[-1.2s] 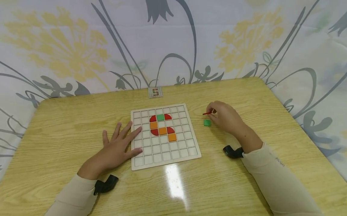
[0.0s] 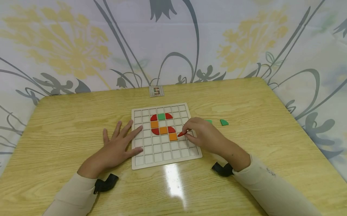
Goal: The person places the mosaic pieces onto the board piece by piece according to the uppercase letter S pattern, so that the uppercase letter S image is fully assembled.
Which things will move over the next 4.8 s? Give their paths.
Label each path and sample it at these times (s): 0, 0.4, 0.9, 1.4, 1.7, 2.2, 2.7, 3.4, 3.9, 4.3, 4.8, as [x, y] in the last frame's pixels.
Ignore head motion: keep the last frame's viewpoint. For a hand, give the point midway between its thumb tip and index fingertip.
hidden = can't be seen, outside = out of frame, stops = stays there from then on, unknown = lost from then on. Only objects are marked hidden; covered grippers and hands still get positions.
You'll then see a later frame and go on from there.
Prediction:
red quarter-circle tile: [182, 134] [177, 143] [177, 147] [178, 147] [178, 147] [174, 146] stops
right hand: [185, 135] [181, 144] [180, 148] [181, 148] [181, 148] [177, 146] [174, 148] [172, 147] [177, 143] [190, 131] [205, 124]

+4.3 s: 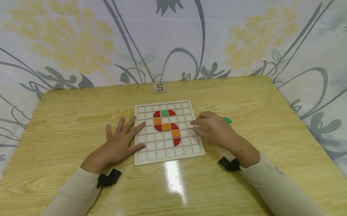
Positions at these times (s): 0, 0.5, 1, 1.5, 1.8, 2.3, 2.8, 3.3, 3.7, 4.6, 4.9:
green square tile: [212, 121] [212, 121] [212, 120] [212, 120] [212, 121] [212, 121] [212, 121] [207, 119] [195, 119] [173, 132] [169, 138]
right hand: [193, 128] [208, 122] [211, 121] [211, 122] [211, 122] [211, 122] [211, 122] [207, 120] [195, 120] [173, 133] [169, 139]

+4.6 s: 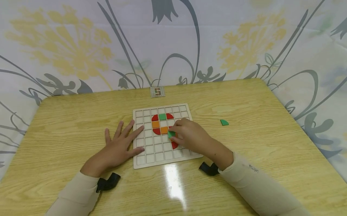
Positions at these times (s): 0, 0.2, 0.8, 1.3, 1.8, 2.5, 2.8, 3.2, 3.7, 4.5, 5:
green square tile: [171, 134] [167, 141] [167, 145] stops
right hand: [172, 136] [168, 142] [167, 147] [167, 148] [171, 143] [206, 126] [219, 120] [222, 123] stops

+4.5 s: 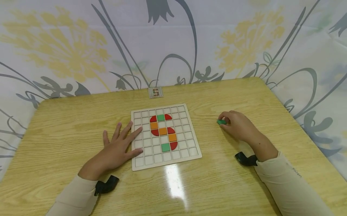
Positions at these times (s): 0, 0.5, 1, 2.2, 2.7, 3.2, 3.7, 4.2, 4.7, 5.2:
green quarter-circle tile: [221, 122] [219, 122] [203, 122] [164, 128] [158, 138] [157, 144] [156, 146] [156, 148] [156, 148] hidden
right hand: [220, 124] [218, 123] [205, 123] [167, 129] [160, 140] [160, 145] [160, 150] stops

